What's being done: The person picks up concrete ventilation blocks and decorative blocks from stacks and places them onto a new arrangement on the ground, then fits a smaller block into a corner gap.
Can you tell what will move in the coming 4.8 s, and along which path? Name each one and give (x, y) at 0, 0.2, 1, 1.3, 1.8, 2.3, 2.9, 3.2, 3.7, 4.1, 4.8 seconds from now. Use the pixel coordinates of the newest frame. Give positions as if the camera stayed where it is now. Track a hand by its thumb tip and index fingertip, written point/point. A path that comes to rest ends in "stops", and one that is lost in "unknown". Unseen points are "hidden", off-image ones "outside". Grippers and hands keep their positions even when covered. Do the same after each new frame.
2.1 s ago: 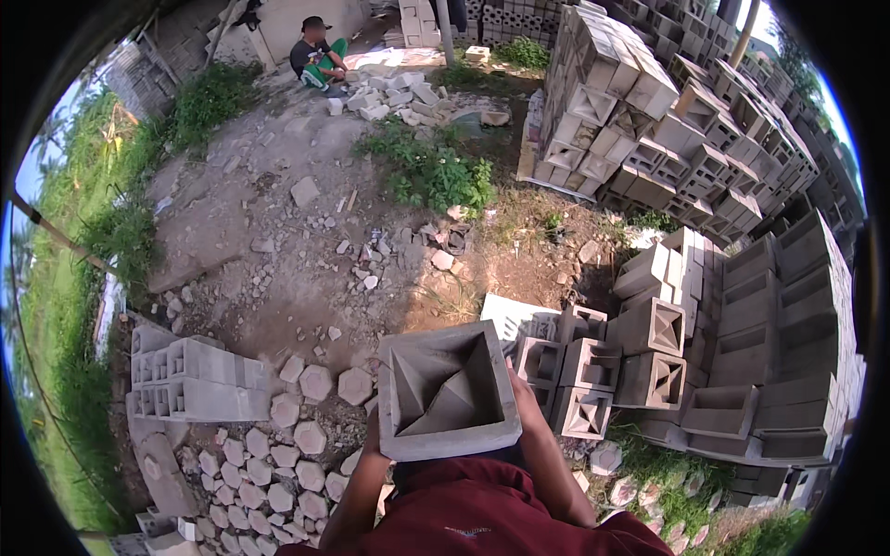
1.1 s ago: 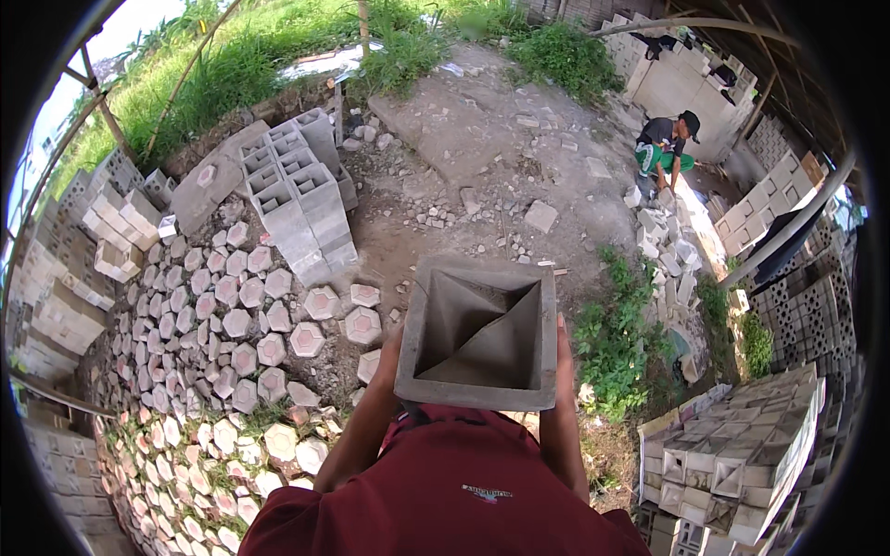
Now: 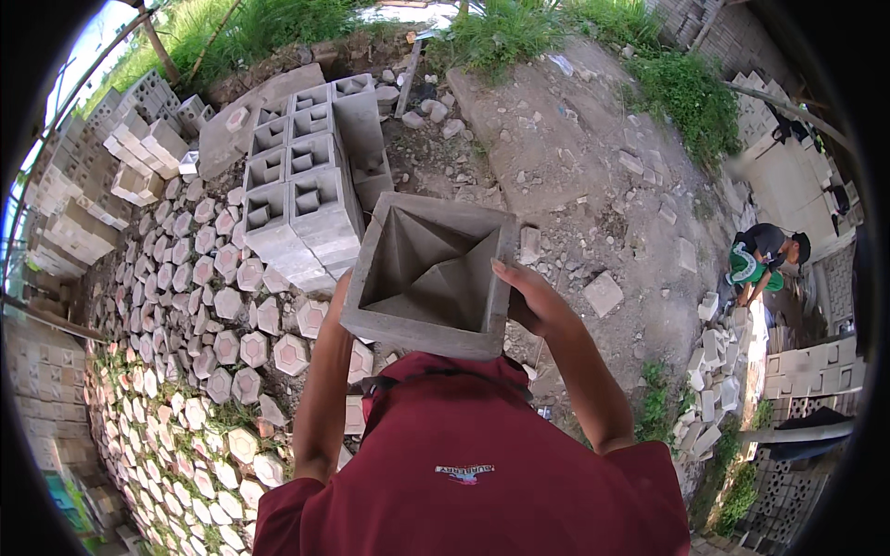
square concrete block with star pattern: (431, 274) (439, 215) (431, 116) (406, 97) (394, 112) (385, 156) (382, 173) (384, 168) (376, 168) (367, 155) (367, 155)
left hand: (369, 262)/(387, 256) (393, 211)/(408, 206) (393, 119)/(407, 119) (375, 102)/(387, 101) (362, 119)/(369, 122) (368, 181)/(374, 179) (370, 199)/(373, 197) (367, 197)/(368, 196) (364, 190)/(368, 190) (356, 141)/(362, 140) (374, 201)/(372, 199)
right hand: (502, 262)/(488, 267) (500, 194)/(491, 202) (462, 106)/(463, 110) (434, 88)/(437, 95) (417, 107)/(417, 115) (401, 152)/(405, 156) (391, 163)/(393, 165) (388, 164)/(388, 166) (385, 157)/(387, 160) (385, 120)/(386, 123) (349, 144)/(351, 149)

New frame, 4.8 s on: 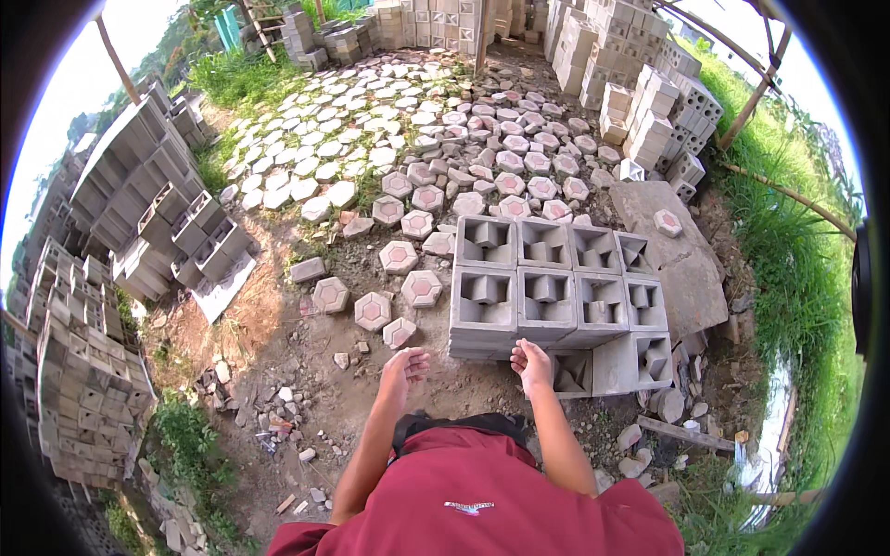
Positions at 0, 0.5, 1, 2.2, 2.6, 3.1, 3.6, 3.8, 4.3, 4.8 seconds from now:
left hand: (407, 352)/(421, 352) (282, 399)/(294, 393) (232, 367)/(241, 361) (173, 242)/(180, 240) (170, 211)/(176, 209) (159, 208)/(165, 206) (155, 215)/(161, 211) (176, 223)/(183, 219) (212, 230)/(216, 226) (209, 213)/(211, 208)
right hand: (526, 342)/(520, 344) (359, 342)/(358, 347) (261, 314)/(264, 317) (205, 180)/(205, 185) (198, 156)/(199, 158) (182, 156)/(183, 159) (185, 156)/(187, 159) (194, 174)/(198, 176) (208, 209)/(212, 210) (199, 193)/(209, 197)

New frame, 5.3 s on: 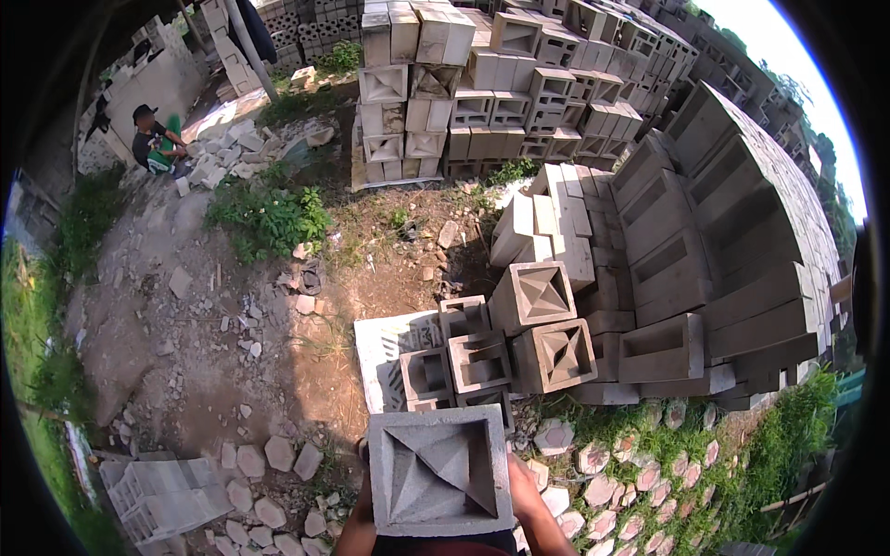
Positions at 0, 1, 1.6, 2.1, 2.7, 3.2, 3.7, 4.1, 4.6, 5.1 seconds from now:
square concrete block with star pattern: (439, 470) (194, 469) (115, 406) (94, 401) (93, 399) (86, 390) (84, 400) (91, 431) (119, 456) (135, 469)
left hand: (383, 458)/(401, 454) (172, 490)/(182, 473) (110, 440)/(117, 421) (103, 441)/(102, 416) (89, 428)/(97, 416) (84, 418)/(91, 408) (84, 424)/(89, 416) (103, 464)/(105, 456) (131, 468)/(129, 465) (147, 481)/(146, 479)
right hand: (510, 446)/(485, 452) (214, 427)/(216, 430) (113, 353)/(123, 367) (77, 366)/(93, 371) (90, 377)/(96, 377) (81, 369)/(87, 369) (80, 382)/(84, 384) (85, 415)/(88, 416) (114, 442)/(117, 442) (131, 455)/(134, 455)

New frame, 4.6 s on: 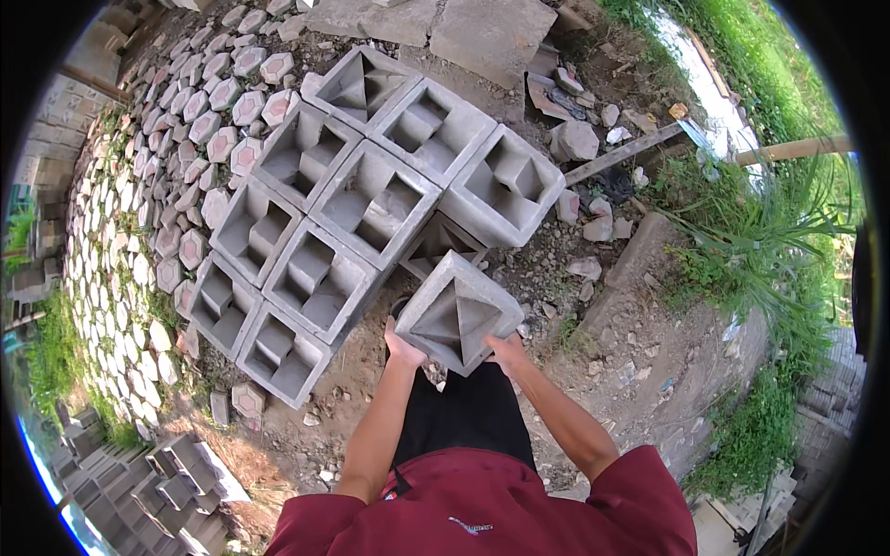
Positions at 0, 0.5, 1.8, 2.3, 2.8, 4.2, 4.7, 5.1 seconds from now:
square concrete block with star pattern: (458, 314) (448, 266) (444, 258) stops
left hand: (395, 315)/(424, 303) (397, 266)/(415, 256) (399, 292)/(413, 289) (370, 374)/(388, 362) (300, 489)/(306, 472) (242, 548)/(238, 539) (221, 555)/(217, 547) (206, 536)/(205, 529)
right hand: (486, 339)/(487, 330) (471, 289)/(475, 282) (482, 291)/(479, 292) (491, 331)/(485, 328) (333, 432)/(332, 430) (222, 522)/(225, 519) (185, 532)/(187, 529) (174, 514)/(175, 509)

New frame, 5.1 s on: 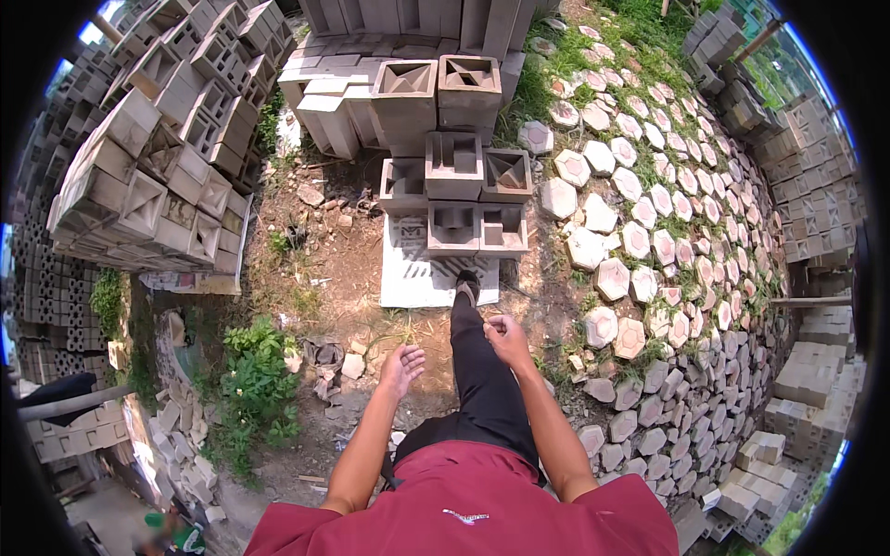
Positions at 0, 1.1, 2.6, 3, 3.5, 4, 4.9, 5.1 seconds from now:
square concrete block with curved rectangular recesses: (453, 160) (454, 169) (541, 409) (536, 539) outside outside outside outside
left hand: (403, 342)/(418, 345) (438, 216)/(447, 228) (558, 348)/(540, 382) (574, 498)/(553, 515) outside outside outside outside
right hand: (487, 325)/(489, 322) (462, 192)/(461, 184) (555, 479)/(541, 456) outside outside outside outside outside

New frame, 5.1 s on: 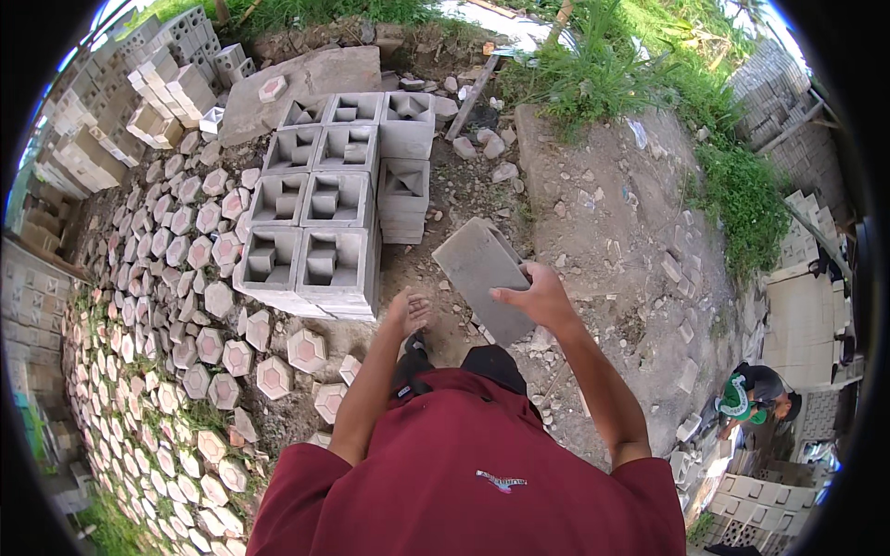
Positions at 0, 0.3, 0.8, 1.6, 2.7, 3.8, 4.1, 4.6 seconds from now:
square concrete block with curved rectangular recesses: (485, 279) (476, 240) (436, 184) (417, 185) (421, 194) (415, 188) stops
left hand: (409, 287)/(425, 297) (425, 251)/(449, 268) (414, 210)/(441, 213) (394, 217)/(410, 209) (398, 207)/(407, 199) stops
right hand: (499, 293)/(513, 278) (482, 244)/(494, 235) (447, 199)/(445, 187) (426, 198)/(425, 195) (441, 200)/(448, 188) (432, 191)/(440, 178) (431, 193)/(438, 181) (431, 198)/(440, 188)

